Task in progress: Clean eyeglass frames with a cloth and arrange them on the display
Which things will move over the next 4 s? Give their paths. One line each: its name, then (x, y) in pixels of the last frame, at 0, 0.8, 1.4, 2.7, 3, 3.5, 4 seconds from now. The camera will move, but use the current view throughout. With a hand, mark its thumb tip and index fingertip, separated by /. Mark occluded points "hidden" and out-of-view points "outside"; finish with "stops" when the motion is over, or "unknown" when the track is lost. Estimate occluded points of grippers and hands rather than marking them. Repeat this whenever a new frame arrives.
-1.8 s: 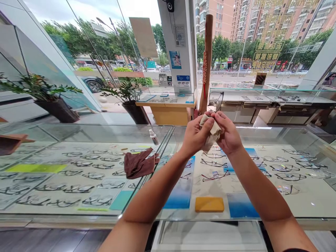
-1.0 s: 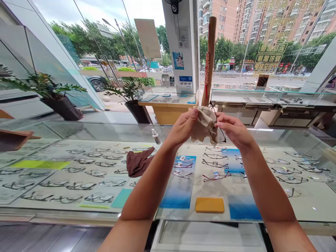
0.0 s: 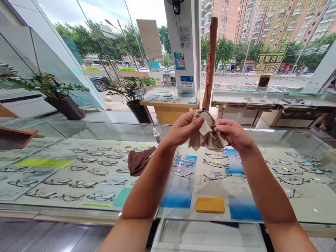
black-framed eyeglasses: (213, 126) (211, 135) (221, 117) (240, 112) (239, 107) (229, 117) (228, 128)
beige cleaning cloth: (206, 133) (200, 133) (195, 116) (220, 137) (204, 145) (185, 138) (185, 138)
left hand: (210, 118)/(205, 124) (211, 111)/(201, 127) (187, 99)/(193, 106) (224, 124)/(222, 135) (204, 124)/(199, 132) (181, 116)/(180, 117) (198, 113)/(198, 119)
right hand: (213, 127)/(218, 131) (204, 134)/(203, 133) (216, 117)/(218, 118) (229, 112)/(228, 117) (231, 111)/(231, 115) (224, 118)/(227, 121) (226, 127)/(228, 130)

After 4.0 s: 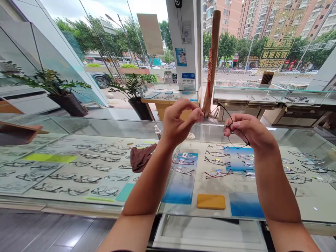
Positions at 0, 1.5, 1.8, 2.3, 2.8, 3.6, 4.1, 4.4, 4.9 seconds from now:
black-framed eyeglasses: (231, 126) (219, 105) (219, 105) (218, 104) (223, 102) (217, 102) (217, 102) (220, 103) (216, 103)
left hand: (201, 110)/(200, 116) (207, 114)/(199, 96) (207, 113)/(199, 96) (210, 113)/(199, 91) (207, 108)/(197, 93) (208, 108)/(193, 94) (207, 109)/(194, 89) (209, 109)/(196, 90) (208, 109)/(189, 88)
right hand: (229, 124)/(230, 128) (235, 114)/(242, 98) (234, 114)/(241, 99) (234, 111)/(242, 95) (235, 110)/(250, 93) (234, 109)/(241, 96) (233, 110)/(243, 96) (230, 113)/(245, 96) (233, 114)/(243, 94)

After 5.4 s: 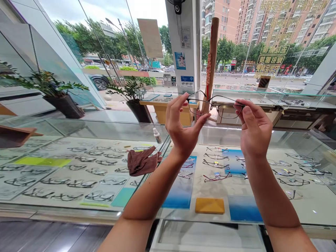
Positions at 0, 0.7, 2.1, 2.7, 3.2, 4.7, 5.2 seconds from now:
black-framed eyeglasses: (213, 106) (215, 109) (229, 118) (188, 141) (185, 146) (185, 149) (185, 149)
brown cloth: (142, 161) (142, 161) (142, 161) (147, 161) (148, 157) (148, 156) (147, 162)
left hand: (210, 114)/(189, 94) (212, 116)/(191, 96) (221, 119)/(228, 135) (149, 154)/(148, 159) (154, 161)/(153, 158) (151, 158)/(150, 158) (149, 159)/(146, 162)
right hand: (244, 108)/(238, 101) (243, 105)/(240, 106) (224, 128)/(224, 121) (191, 143)/(192, 144) (187, 148)/(188, 148) (214, 248)/outside outside

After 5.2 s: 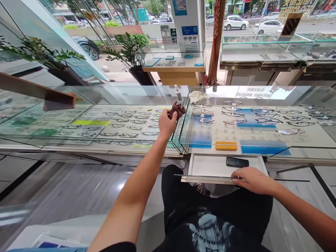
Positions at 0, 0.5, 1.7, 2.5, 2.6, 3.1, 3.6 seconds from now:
brown cloth: (177, 111) (202, 158) (202, 135) (203, 128) (203, 127) (203, 129) (196, 125)
left hand: (175, 112)/(173, 115) (207, 144)/(212, 147) (168, 121)/(162, 117) (167, 121)/(161, 117) stops
right hand: (233, 179)/(234, 182) (204, 162)/(194, 148) (194, 144)/(192, 137) unknown

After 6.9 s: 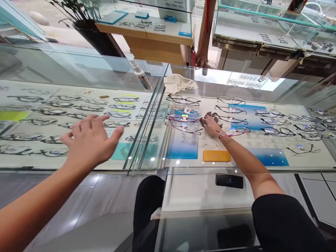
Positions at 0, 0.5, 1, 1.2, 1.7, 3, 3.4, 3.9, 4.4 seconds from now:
brown cloth: (211, 120) (224, 132) (241, 149) (243, 154) (242, 157) (237, 157) (238, 155) (262, 158) (263, 158)
white drawer with glass front: (294, 170) (294, 170) (294, 170) (294, 170) (304, 175) (311, 195) (303, 191) (307, 194) (307, 194)
right hand: (205, 125)/(202, 119) (222, 133)/(218, 129) (240, 156)/(235, 149) (243, 175)/(239, 165) (276, 163)/(292, 160) (283, 185)/(275, 176) (276, 175)/(267, 163) (277, 169)/(271, 152) (281, 167)/(274, 152)

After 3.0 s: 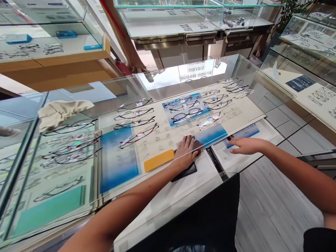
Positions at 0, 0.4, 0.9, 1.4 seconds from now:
brown cloth: (193, 146) (194, 145) (217, 135) (216, 135)
left hand: (196, 149)/(193, 138) (198, 149)/(196, 138) (219, 139)/(217, 128) (217, 140)/(218, 130)
right hand: (229, 151)/(226, 146) (229, 144)/(222, 138) (228, 139)/(221, 127) (230, 136)/(224, 126)

